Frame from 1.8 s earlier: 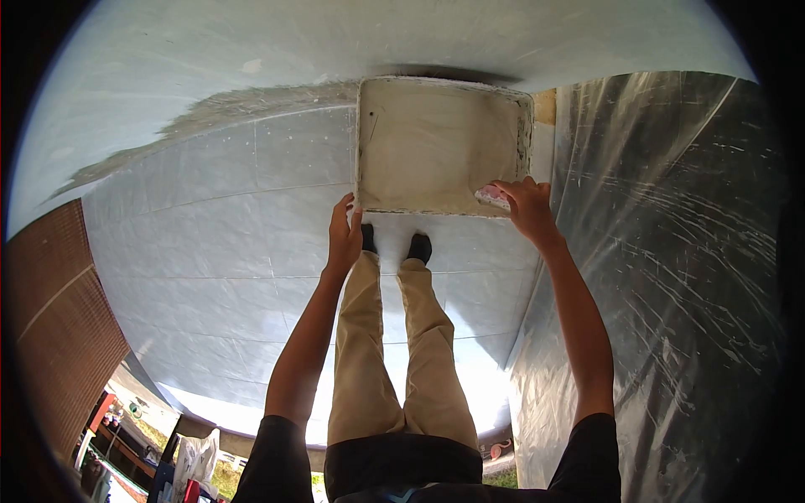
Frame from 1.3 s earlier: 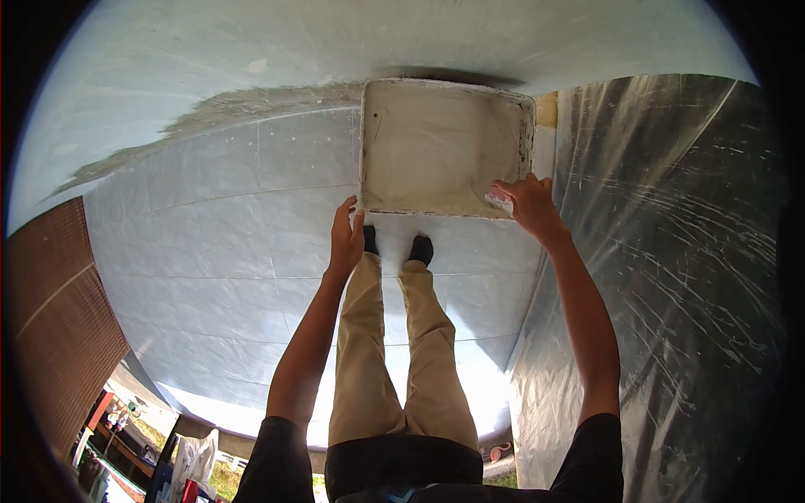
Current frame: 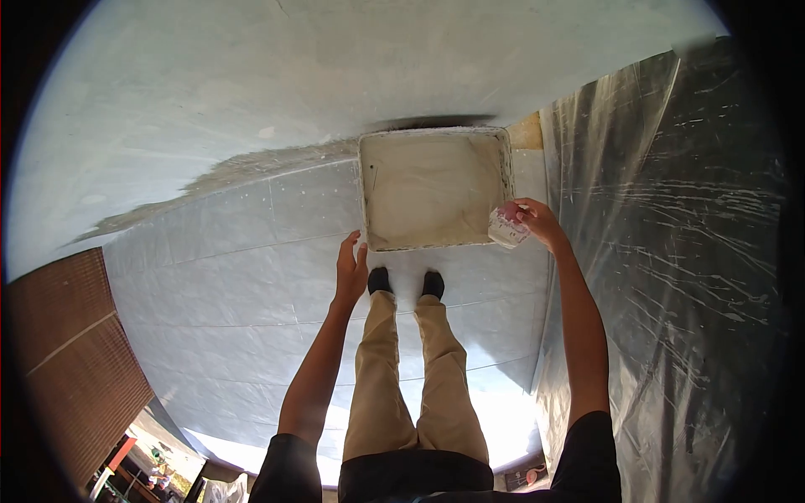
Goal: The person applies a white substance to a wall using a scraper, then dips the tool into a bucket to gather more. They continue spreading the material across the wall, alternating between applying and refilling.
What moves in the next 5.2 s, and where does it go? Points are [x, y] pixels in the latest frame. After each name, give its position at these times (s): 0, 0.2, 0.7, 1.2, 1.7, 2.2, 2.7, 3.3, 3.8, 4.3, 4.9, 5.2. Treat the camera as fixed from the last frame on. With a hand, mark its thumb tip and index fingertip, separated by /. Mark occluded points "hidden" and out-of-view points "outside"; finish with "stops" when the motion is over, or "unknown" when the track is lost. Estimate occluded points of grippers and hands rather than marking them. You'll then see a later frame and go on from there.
red plastic scraper: [508, 225] [506, 221] [624, 112] hidden hidden hidden hidden hidden hidden hidden hidden hidden
left hand: [363, 245]/[358, 231] [364, 236]/[360, 221] [319, 27]/outside unknown
right hand: [514, 214]/[508, 203] [516, 218]/[514, 205] [652, 145]/[649, 112] unknown

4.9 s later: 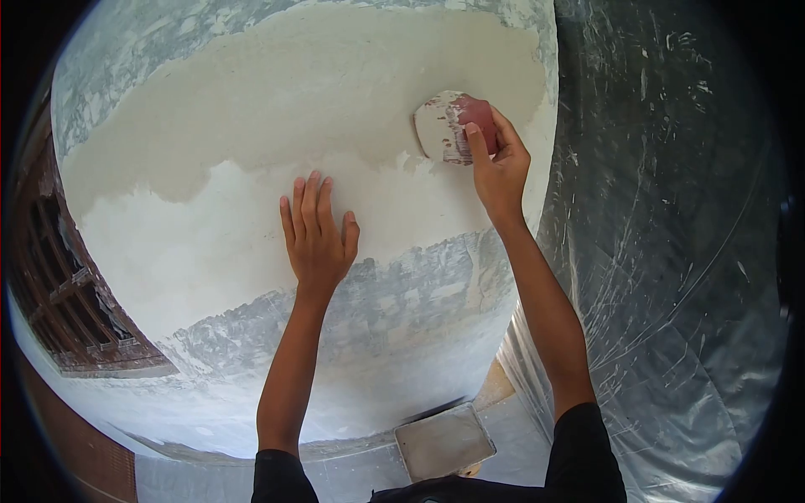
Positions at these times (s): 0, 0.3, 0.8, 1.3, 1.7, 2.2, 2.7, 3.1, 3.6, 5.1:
red plastic scraper: [454, 127] [520, 120] [472, 133] [473, 129] [488, 123] [485, 135] [475, 140] [476, 139] [495, 123] [549, 131]
right hand: [477, 124]/[487, 105] [533, 119]/[545, 108] [489, 132]/[498, 112] [494, 125]/[504, 107] [501, 122]/[511, 106] [503, 136]/[513, 119] [496, 138]/[507, 117] [495, 138]/[506, 117] [513, 124]/[523, 107] [557, 130]/[568, 121]

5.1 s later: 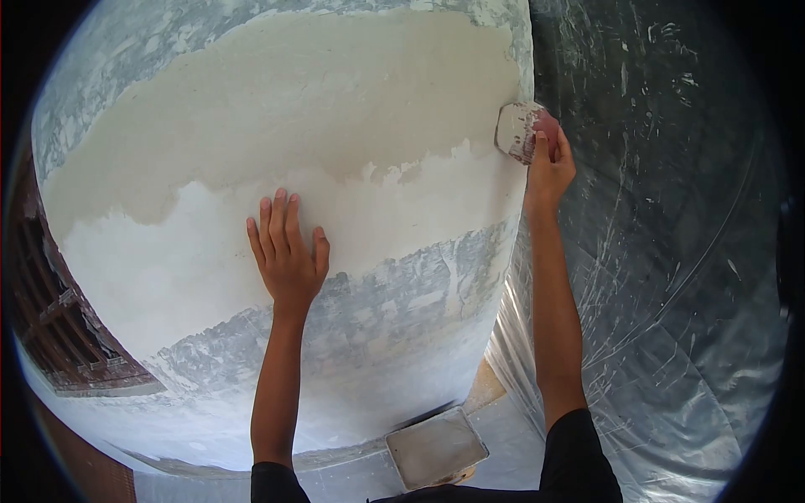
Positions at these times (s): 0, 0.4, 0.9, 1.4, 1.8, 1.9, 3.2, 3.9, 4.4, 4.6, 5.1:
red plastic scraper: [525, 132] [533, 137] [530, 133] [455, 127] [447, 124] [464, 118] [507, 116] [524, 129] [488, 138] [528, 139] [462, 140]
right hand: [533, 131]/[545, 121] [544, 136]/[555, 128] [544, 134]/[553, 125] [472, 124]/[480, 105] [462, 122]/[472, 102] [472, 116]/[483, 98] [522, 117]/[530, 110] [532, 128]/[538, 119] [512, 138]/[521, 127] [537, 140]/[545, 133] [481, 141]/[488, 125]

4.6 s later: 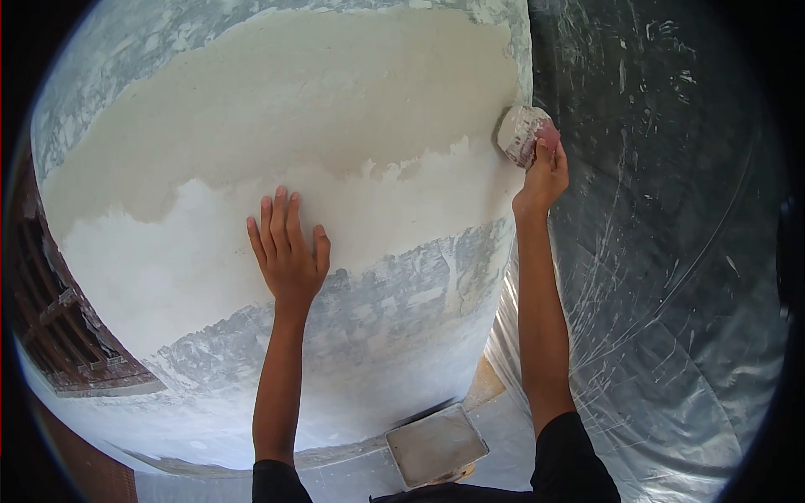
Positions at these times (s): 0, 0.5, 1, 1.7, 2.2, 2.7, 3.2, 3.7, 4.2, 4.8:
red plastic scraper: [527, 136] [461, 136] [506, 136] [495, 136] [469, 128] [499, 115] [495, 120] [408, 135] [436, 133] [485, 128]
right hand: [535, 137]/[543, 130] [480, 138]/[487, 122] [516, 136]/[524, 127] [514, 138]/[521, 126] [489, 128]/[497, 114] [519, 118]/[525, 108] [515, 119]/[523, 111] [426, 129]/[435, 106] [458, 132]/[467, 113] [504, 130]/[508, 117]

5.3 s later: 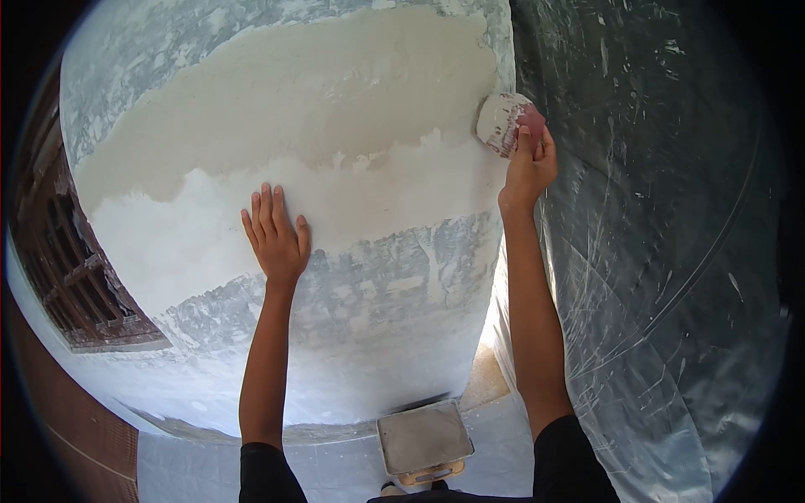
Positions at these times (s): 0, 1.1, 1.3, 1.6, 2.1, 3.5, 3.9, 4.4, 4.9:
red plastic scraper: [509, 124] [424, 119] [505, 156] [491, 215] [442, 335] [446, 443] [449, 449] stops
left hand: [296, 216]/[277, 188] [294, 220]/[278, 192] [293, 220]/[276, 192] [297, 233]/[281, 201] [348, 348]/[347, 330] [387, 469]/[382, 464] stops
right hand: [520, 126]/[528, 120] [439, 119]/[453, 107] [519, 158]/[533, 155] [506, 216]/[517, 208] [454, 332]/[456, 322] [454, 446]/[448, 442] [457, 448]/[452, 447] [459, 443]/[452, 442] [458, 441]/[449, 440]

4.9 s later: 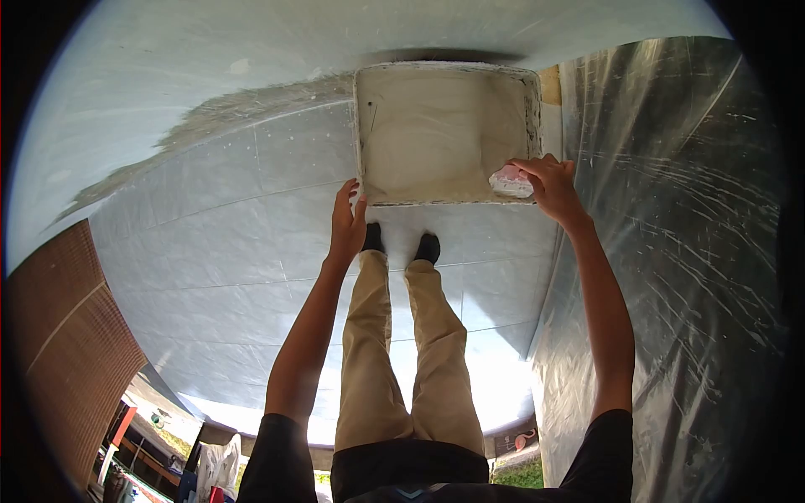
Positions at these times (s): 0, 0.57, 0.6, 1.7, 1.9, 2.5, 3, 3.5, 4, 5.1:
red plastic scraper: [512, 181] [508, 182] [508, 182] [557, 169] [677, 126] hidden hidden hidden hidden hidden
left hand: [363, 196]/[354, 179] [363, 198]/[354, 181] [363, 198]/[354, 181] [332, 154]/[325, 121] [278, 39]/outside unknown
right hand: [528, 175]/[511, 164] [524, 175]/[505, 163] [524, 175]/[504, 163] [581, 161]/[567, 140] [714, 152]/[686, 107] unknown

